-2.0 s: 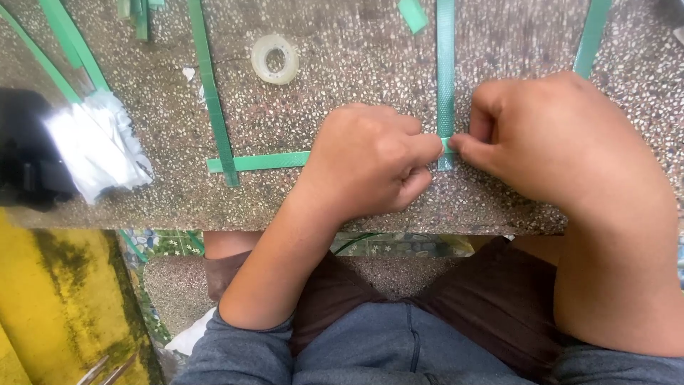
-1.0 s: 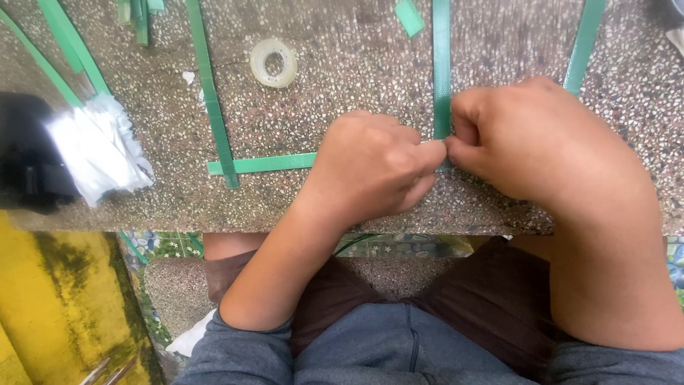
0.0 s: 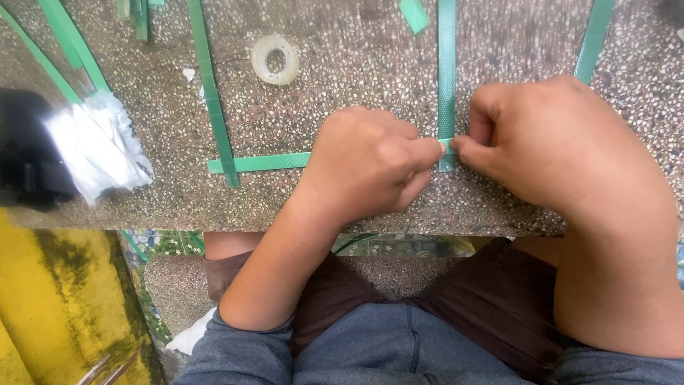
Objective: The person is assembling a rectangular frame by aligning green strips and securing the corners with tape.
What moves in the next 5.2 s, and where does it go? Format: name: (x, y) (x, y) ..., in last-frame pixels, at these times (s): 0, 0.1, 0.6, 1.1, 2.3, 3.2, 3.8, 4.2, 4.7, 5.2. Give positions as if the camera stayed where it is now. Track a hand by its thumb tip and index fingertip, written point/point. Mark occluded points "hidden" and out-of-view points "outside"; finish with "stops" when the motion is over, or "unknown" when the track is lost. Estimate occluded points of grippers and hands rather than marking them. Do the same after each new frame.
left hand: (425, 148)/(400, 175) (427, 146)/(402, 173) (427, 148)/(404, 172) (422, 144)/(406, 168) (419, 153)/(409, 137) (424, 151)/(410, 135) (425, 146)/(414, 142) (426, 149)/(414, 141) (425, 146)/(410, 145) (426, 154)/(418, 141)
right hand: (474, 145)/(491, 152) (472, 145)/(489, 154) (466, 147)/(482, 160) (473, 143)/(486, 151) (485, 157)/(486, 137) (488, 156)/(490, 137) (484, 157)/(489, 135) (471, 141)/(487, 133) (465, 145)/(490, 145) (463, 143)/(498, 147)

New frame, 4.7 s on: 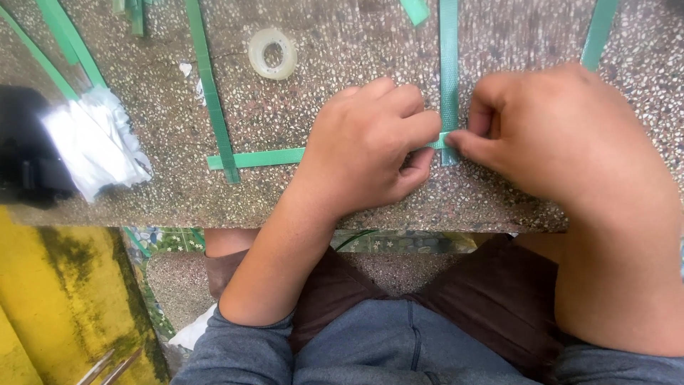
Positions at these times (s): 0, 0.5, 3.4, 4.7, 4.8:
light green plastic strip: (298, 156) (300, 156) (301, 156) (340, 151) (340, 151)
metal stapler: hidden hidden hidden (541, 107) (524, 119)
left hand: (425, 142)/(409, 141) (426, 149)/(418, 136) (421, 145)/(404, 176) (541, 188)/(562, 93) (553, 160)/(591, 98)
right hand: (466, 140)/(492, 141) (464, 138)/(500, 142) (630, 15)/outside (470, 119)/(507, 123) (483, 119)/(513, 155)

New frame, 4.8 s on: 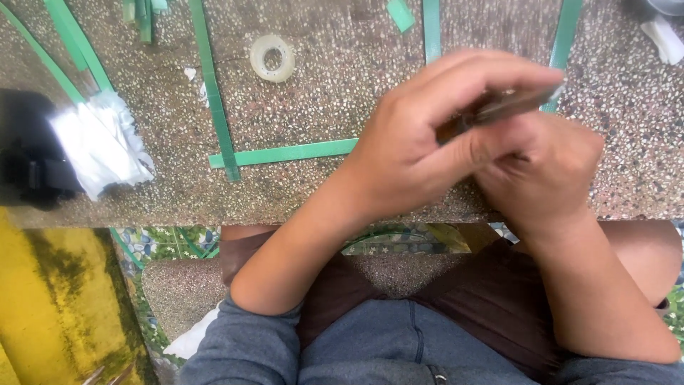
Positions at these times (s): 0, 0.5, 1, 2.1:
metal stapler: (500, 108) (513, 120) (524, 127) (509, 127)
left hand: (521, 132)/(551, 82) (535, 139)/(536, 121) (525, 134)/(508, 142) (493, 135)/(502, 125)
right hand: (466, 113)/(495, 147) (525, 137)/(506, 122) (438, 151)/(419, 116) (457, 89)/(423, 128)

